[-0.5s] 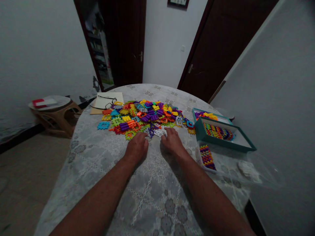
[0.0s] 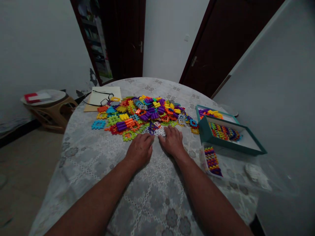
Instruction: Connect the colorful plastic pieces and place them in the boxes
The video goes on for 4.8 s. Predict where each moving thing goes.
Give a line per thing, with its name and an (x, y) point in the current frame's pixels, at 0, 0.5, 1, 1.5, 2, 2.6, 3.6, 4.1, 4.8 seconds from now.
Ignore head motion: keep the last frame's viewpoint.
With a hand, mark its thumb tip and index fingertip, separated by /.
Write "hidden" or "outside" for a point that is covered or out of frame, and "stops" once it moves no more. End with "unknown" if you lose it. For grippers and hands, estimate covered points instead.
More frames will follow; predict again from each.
bunch of white plastic pieces: (160, 132) (157, 140) (158, 146) (158, 146) (158, 146) (158, 146) (159, 146) (155, 144) (156, 145)
left hand: (150, 146)/(155, 138) (149, 146)/(154, 140) (151, 148)/(156, 146) (151, 149)/(156, 147) (149, 149)/(154, 148) (150, 151)/(156, 147) (153, 151)/(157, 142) (154, 146)/(156, 138) (152, 141)/(153, 143)
right hand: (160, 136)/(164, 128) (162, 138)/(161, 138) (168, 135)/(166, 136) (158, 131)/(155, 125) (159, 130)/(159, 128) (164, 129)/(164, 127) (165, 144)/(164, 144) (159, 146)/(157, 147) (163, 139)/(162, 135)

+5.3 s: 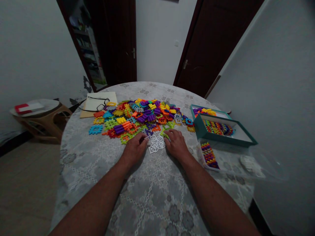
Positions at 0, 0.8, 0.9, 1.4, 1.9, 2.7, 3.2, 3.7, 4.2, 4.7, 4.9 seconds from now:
left hand: (148, 139)/(148, 141) (150, 144)/(152, 143) (150, 145)/(152, 143) (151, 144)/(152, 139) (151, 142)/(150, 144) (152, 147)/(153, 146) (152, 146)/(152, 144) (143, 139)/(145, 136) (144, 142)/(145, 142) (147, 140)/(145, 139) (150, 142)/(149, 141)
right hand: (165, 139)/(164, 133) (170, 143)/(172, 142) (170, 144)/(171, 141) (157, 144)/(155, 145) (164, 142)/(162, 139) (157, 146)/(157, 143) (155, 149)/(154, 144) (152, 151)/(158, 148) (155, 153)/(156, 149) (160, 139)/(161, 139) (157, 141)/(157, 138)

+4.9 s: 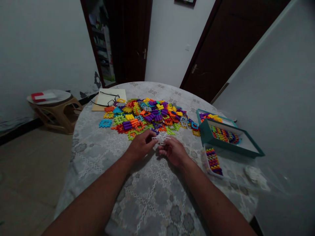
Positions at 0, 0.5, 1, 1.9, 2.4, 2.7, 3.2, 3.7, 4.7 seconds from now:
bunch of white plastic pieces: (161, 139) (161, 146) (161, 142) (259, 173) hidden hidden hidden hidden hidden
small bunch of white plastic pieces: hidden (163, 136) (163, 136) (163, 136) (163, 136) (163, 136) (160, 138) (158, 138) (163, 149)
left hand: (157, 141)/(156, 139) (158, 147)/(163, 147) (158, 143)/(160, 142) (152, 135)/(152, 135) (151, 137)/(152, 138) (150, 139)/(152, 140) (149, 141)/(152, 141) (149, 141)/(152, 140) (156, 152)/(159, 150)
right hand: (163, 140)/(163, 138) (164, 136)/(158, 139) (158, 140)/(160, 138) (276, 163)/(272, 159) (216, 149)/(211, 145) (170, 138)/(166, 133) (167, 135)/(164, 131) (162, 136)/(162, 130) (170, 152)/(169, 150)

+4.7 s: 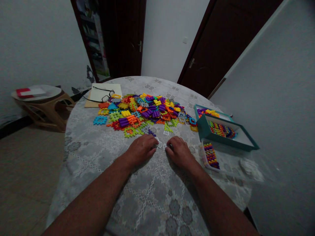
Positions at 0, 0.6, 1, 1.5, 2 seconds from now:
right hand: (168, 148)/(168, 146) (164, 148)/(164, 149) (160, 145)/(160, 142) (160, 146)/(158, 136) (160, 146)/(158, 141)

